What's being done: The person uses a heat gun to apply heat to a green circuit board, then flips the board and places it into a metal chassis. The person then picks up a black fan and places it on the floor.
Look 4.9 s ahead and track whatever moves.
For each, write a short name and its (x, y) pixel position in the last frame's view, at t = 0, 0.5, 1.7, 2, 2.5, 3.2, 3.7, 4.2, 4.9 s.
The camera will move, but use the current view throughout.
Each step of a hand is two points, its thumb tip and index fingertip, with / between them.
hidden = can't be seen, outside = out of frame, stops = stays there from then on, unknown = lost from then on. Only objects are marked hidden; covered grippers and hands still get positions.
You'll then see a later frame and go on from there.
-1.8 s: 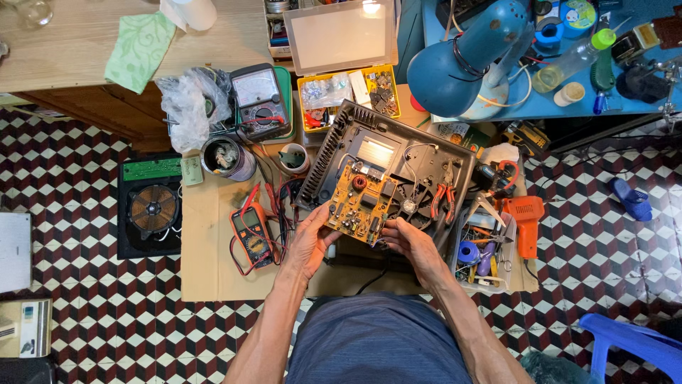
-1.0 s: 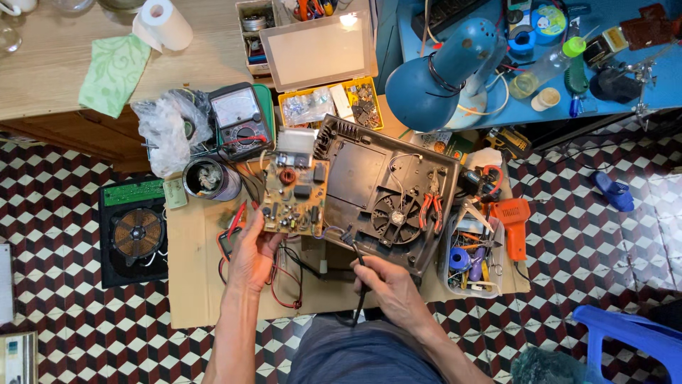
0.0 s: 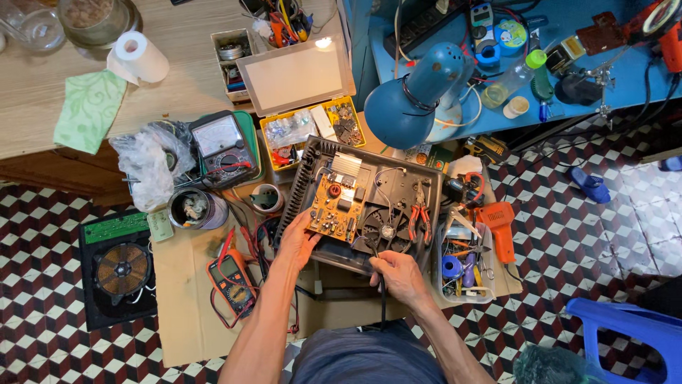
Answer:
orange circuit board with heatsink: (338, 203) (330, 203) (342, 208) (325, 217) (335, 206) (328, 202) (328, 202) (328, 202) (338, 206)
black power cord: (383, 297) (362, 305) (283, 280) (302, 294) (302, 294) (302, 294) (289, 258) (305, 263) (305, 226)
dark appliance chassis tray: (367, 211) (367, 211) (367, 211) (367, 211) (367, 211) (359, 196) (346, 208) (365, 217) (375, 223)
left hand: (307, 212)/(315, 207) (297, 212)/(308, 205) (346, 151)/(340, 171) (350, 160)/(337, 176) (369, 173)/(343, 169) (327, 144)/(325, 133) (290, 266)/(277, 262) (304, 259)/(301, 248) (327, 217)/(313, 211)
right hand: (373, 259)/(370, 269) (356, 278)/(354, 286) (280, 300)/(273, 297) (346, 263)/(342, 264) (338, 240)/(340, 237) (345, 260)/(346, 247) (362, 287)/(363, 278) (364, 290)/(364, 278) (370, 308)/(371, 300)

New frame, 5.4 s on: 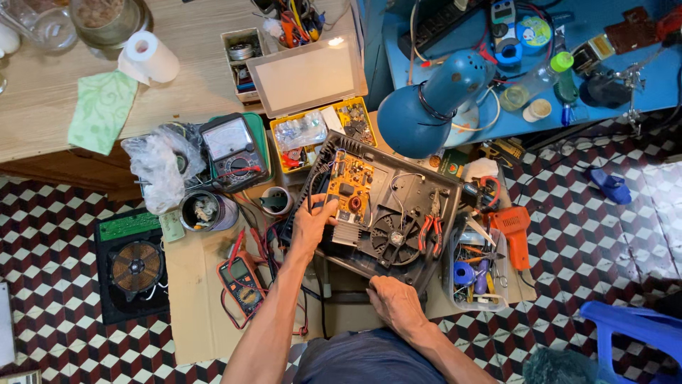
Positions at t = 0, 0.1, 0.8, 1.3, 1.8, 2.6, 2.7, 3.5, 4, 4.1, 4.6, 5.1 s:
black power cord: (310, 208) (310, 207) (298, 226) (304, 256) (327, 281) (304, 275) (293, 261) (141, 290) (135, 299) (123, 298) (164, 273) (154, 256)
dark appliance chassis tray: (379, 217) (382, 216) (366, 222) (369, 221) (367, 209) stops
left hand: (333, 204)/(329, 199) (331, 202)/(330, 198) (320, 218)/(320, 216) (317, 220)/(315, 225) (332, 266)/(334, 267) (309, 344)/(345, 352) (303, 365)/(330, 370) (101, 286)/(115, 278) (149, 291)/(162, 283) (164, 298)/(175, 292) (229, 312)/(239, 321) (186, 364)/(188, 358)
right hand: (370, 294)/(375, 291) (373, 293)/(377, 292) (387, 295)/(394, 295) (388, 296)/(394, 295) (372, 312)/(367, 295) (286, 243)/(285, 262) (269, 212)/(266, 230) (356, 317)/(351, 305) (288, 307)/(283, 301) (264, 294)/(262, 290) (248, 284)/(239, 280) (247, 339)/(246, 336)

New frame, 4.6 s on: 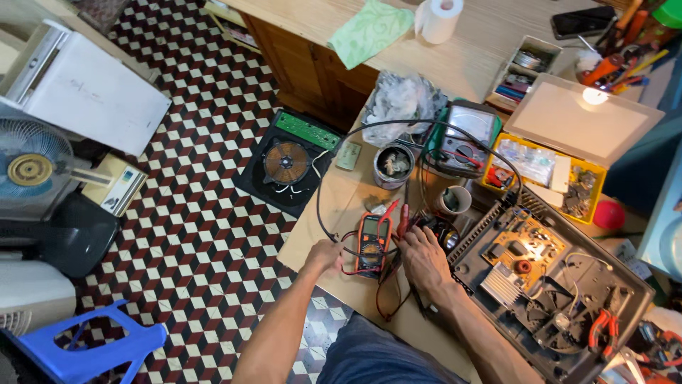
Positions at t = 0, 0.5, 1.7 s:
black power cord: (326, 171) (333, 153) (333, 153)
left hand: (342, 244)/(340, 257) (281, 250)/(279, 245) (283, 147)/(265, 133)
right hand: (406, 253)/(400, 241) (368, 291)/(366, 287) (287, 284)/(294, 280)

